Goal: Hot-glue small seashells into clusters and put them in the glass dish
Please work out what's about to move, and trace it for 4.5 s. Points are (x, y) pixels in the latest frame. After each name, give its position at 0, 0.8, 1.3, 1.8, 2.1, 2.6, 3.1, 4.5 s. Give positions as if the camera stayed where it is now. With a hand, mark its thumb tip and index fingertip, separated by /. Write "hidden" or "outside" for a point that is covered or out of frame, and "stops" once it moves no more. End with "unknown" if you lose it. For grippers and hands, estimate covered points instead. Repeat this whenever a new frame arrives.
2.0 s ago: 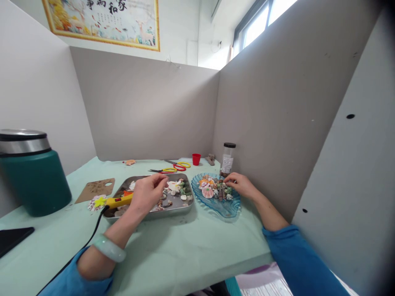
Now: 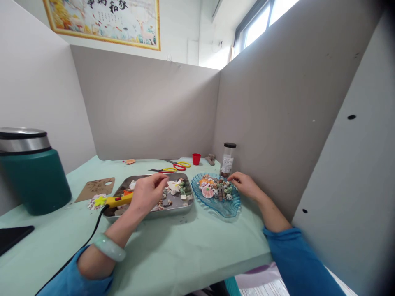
yellow hot glue gun: (121, 199) (121, 199) (130, 196) (153, 162) (173, 157) (171, 166) stops
left hand: (167, 179)/(168, 182) (152, 172)/(156, 170) (119, 204)/(114, 202) (153, 180)/(151, 184) (162, 179)/(163, 189) (145, 196)/(147, 196) (151, 195)/(152, 194) (164, 205)/(167, 204)
right hand: (233, 181)/(228, 182) (229, 173)/(222, 172) (178, 180)/(168, 185) (154, 178)/(149, 180) (169, 171)/(169, 171) (171, 183)/(170, 178) stops

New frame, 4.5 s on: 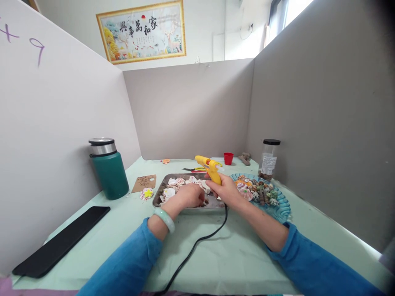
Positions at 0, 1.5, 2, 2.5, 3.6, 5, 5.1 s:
small pale seashell: hidden (199, 181) (203, 182) (202, 182) hidden (187, 170) (188, 169)
left hand: (200, 202)/(202, 202) (200, 181)/(202, 183) (202, 185)/(201, 183) (202, 183)/(201, 183) (193, 190)/(193, 190) (188, 171)/(185, 171) (188, 171)/(185, 171)

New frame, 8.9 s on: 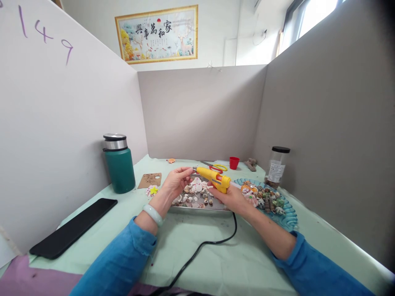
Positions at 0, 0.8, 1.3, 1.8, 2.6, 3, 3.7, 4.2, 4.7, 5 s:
right hand: (210, 188)/(209, 186) (211, 186)/(213, 190) (211, 186)/(214, 190) (211, 186)/(215, 191) stops

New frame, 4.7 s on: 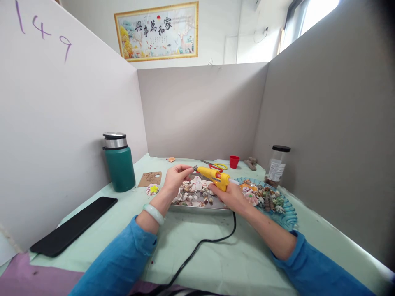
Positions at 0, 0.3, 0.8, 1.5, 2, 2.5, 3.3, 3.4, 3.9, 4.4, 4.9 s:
right hand: (211, 184)/(216, 191) (212, 184)/(217, 191) (211, 185)/(216, 192) (212, 184)/(217, 191) (212, 185)/(217, 191) (212, 185)/(217, 191) (213, 183)/(217, 188) (214, 182)/(217, 187) (212, 184)/(217, 190) (212, 184)/(217, 191) (206, 184)/(210, 185)

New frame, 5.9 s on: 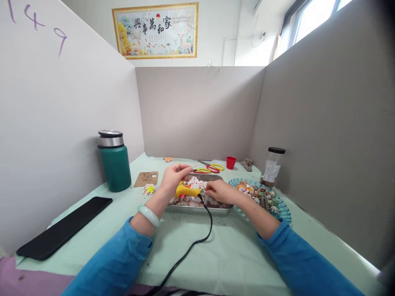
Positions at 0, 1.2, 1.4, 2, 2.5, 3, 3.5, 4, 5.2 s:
small pale seashell: (193, 168) (198, 173) (200, 174) (202, 175) (200, 174) (200, 175) (199, 174) (197, 171) (197, 171)
small brownish seashell: (206, 191) (206, 169) (206, 170) (204, 173) (204, 173) (203, 174) (202, 174) (205, 171) (208, 172)
left hand: (192, 169)/(190, 170) (199, 174)/(196, 175) (201, 175)/(198, 176) (203, 177)/(199, 178) (200, 176)/(198, 177) (200, 177)/(198, 178) (199, 176)/(197, 177) (197, 173)/(196, 174) (197, 173)/(194, 180)
right hand: (208, 193)/(208, 196) (208, 171)/(208, 171) (208, 172)/(207, 171) (206, 176)/(205, 176) (206, 176)/(205, 170) (206, 176)/(202, 173) (207, 177)/(201, 174) (208, 174)/(206, 170) (208, 173)/(209, 175)

